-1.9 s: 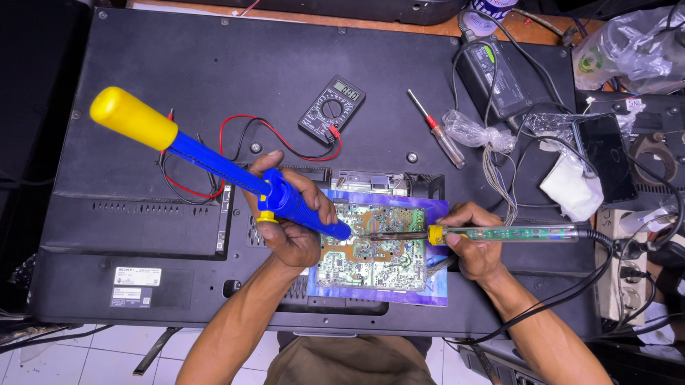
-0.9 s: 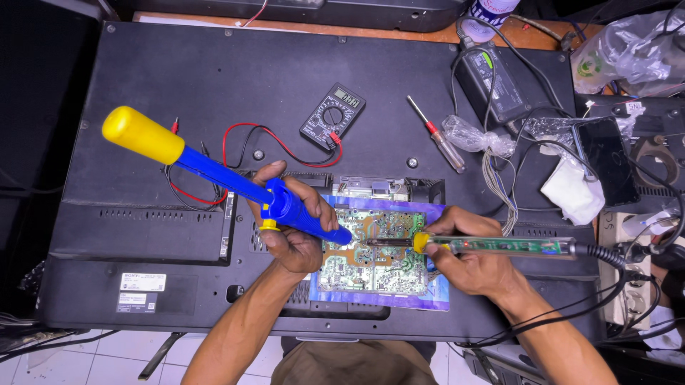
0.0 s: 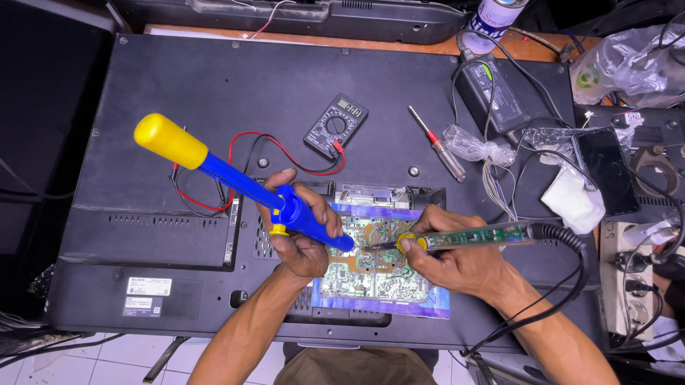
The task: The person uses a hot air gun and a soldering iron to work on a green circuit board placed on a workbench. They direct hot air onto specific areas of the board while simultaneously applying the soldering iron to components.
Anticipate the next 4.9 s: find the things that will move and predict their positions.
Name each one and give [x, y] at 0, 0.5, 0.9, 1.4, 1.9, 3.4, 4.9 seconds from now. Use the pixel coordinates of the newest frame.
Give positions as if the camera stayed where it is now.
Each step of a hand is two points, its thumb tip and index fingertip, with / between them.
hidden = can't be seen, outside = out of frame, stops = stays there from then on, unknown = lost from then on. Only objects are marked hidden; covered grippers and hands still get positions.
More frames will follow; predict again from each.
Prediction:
soldering iron with clear handle: [449, 240] [453, 237] [458, 247] [466, 275] [468, 262] [477, 271] [478, 255]
right hand: [404, 243]/[420, 243] [398, 240]/[402, 233] [401, 249]/[401, 241] [408, 274]/[399, 266] [419, 267]/[414, 255] [427, 270]/[433, 261] [434, 259]/[436, 241]

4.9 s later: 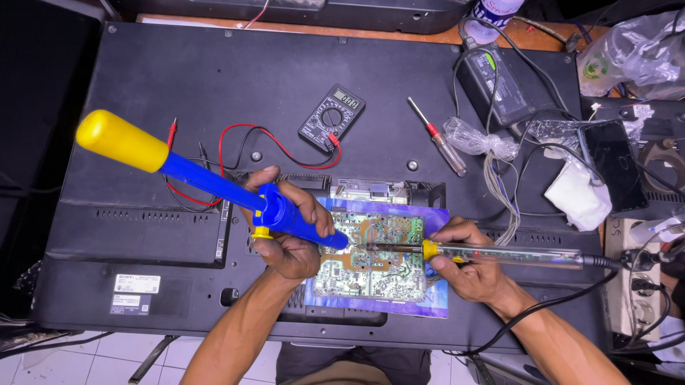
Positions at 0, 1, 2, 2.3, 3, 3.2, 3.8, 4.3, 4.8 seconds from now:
blue and yellow desoldering pump: [223, 189] [222, 203] [220, 202] [219, 201] [220, 201] [220, 201] [221, 202] [230, 209] [231, 209]
left hand: [249, 252]/[269, 175] [247, 261]/[266, 182] [245, 259]/[265, 182] [245, 259]/[264, 182] [242, 260]/[264, 181] [241, 261]/[264, 182] [242, 261]/[262, 182] [255, 260]/[265, 185] [252, 262]/[258, 185]

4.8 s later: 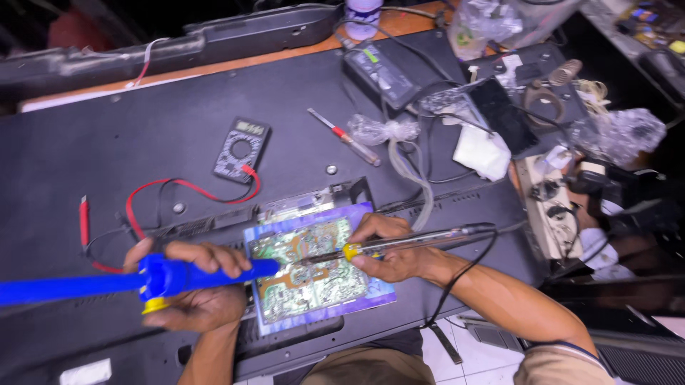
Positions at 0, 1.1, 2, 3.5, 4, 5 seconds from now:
blue and yellow desoldering pump: [116, 283] [107, 279] [138, 266] [107, 279] stops
left hand: [150, 327]/[147, 248] [147, 327]/[155, 241] [162, 311]/[172, 235] [143, 329]/[154, 242] stops
right hand: [354, 259]/[353, 242] [350, 256]/[352, 243] [359, 265]/[355, 251] [358, 256]/[357, 241] [361, 244]/[361, 232] [356, 246]/[356, 234]

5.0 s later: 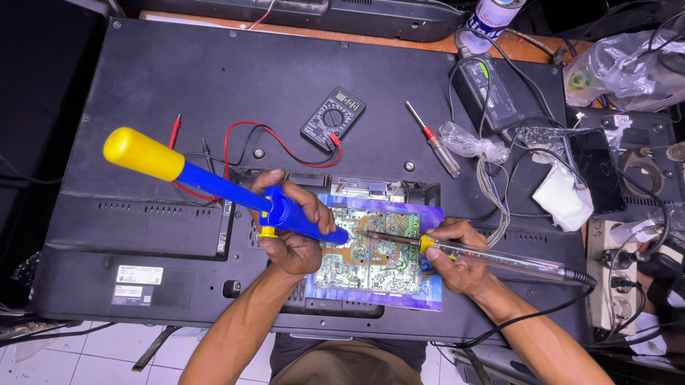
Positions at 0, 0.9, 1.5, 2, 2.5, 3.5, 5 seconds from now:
soldering iron with clear handle: [467, 252] [466, 255] [467, 244] [466, 255] [465, 259] [463, 269] [461, 279]
right hand: [430, 245]/[430, 234] [429, 249]/[430, 237] [434, 236]/[434, 229] [429, 247]/[431, 238] [425, 252]/[427, 241] [422, 258]/[425, 246] [419, 269]/[419, 256]

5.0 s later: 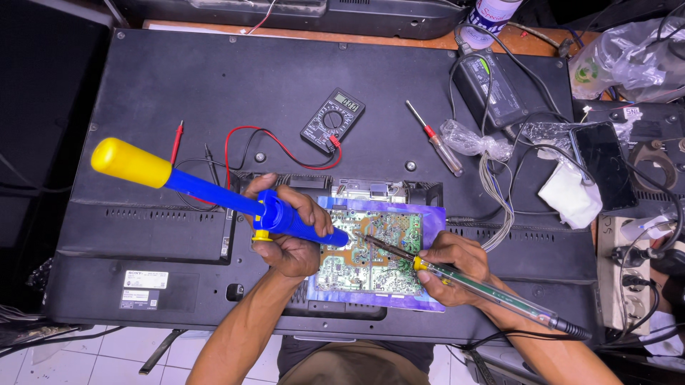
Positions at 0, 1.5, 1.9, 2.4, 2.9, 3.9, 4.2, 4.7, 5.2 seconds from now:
soldering iron with clear handle: [461, 280] [465, 259] [464, 266] [462, 272] [464, 274] [455, 223] [468, 225] [471, 216] [468, 228]
right hand: [419, 271]/[419, 257] [425, 245]/[428, 234] [427, 257]/[425, 247] [425, 262]/[423, 251] [428, 264]/[424, 254] [402, 234]/[405, 217] [430, 229]/[425, 214] [438, 216]/[435, 205] [439, 227]/[436, 215]

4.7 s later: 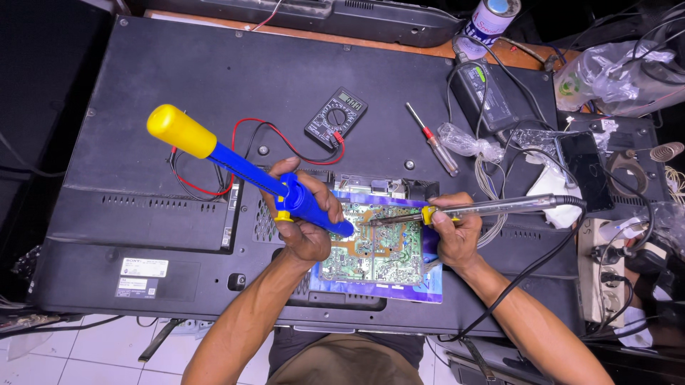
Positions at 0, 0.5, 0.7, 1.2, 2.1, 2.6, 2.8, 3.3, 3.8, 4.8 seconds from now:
soldering iron with clear handle: [469, 211] [467, 222] [468, 222] [468, 221] [469, 220] [468, 221] [468, 230] [465, 206] [466, 211] [469, 217]
left hand: [276, 228]/[292, 164] [274, 231]/[289, 163] [271, 232]/[286, 163] [271, 230]/[285, 163] [270, 230]/[285, 164] [268, 231]/[284, 165] [268, 231]/[285, 164] [265, 228]/[281, 162] stops
right hand: [439, 211]/[435, 200] [440, 220]/[436, 209] [440, 222]/[436, 210] [443, 219]/[436, 209] [443, 219]/[436, 208] [442, 218]/[436, 209] [436, 228]/[431, 217] [442, 208]/[432, 201] [440, 211]/[431, 203] [443, 217]/[436, 208]

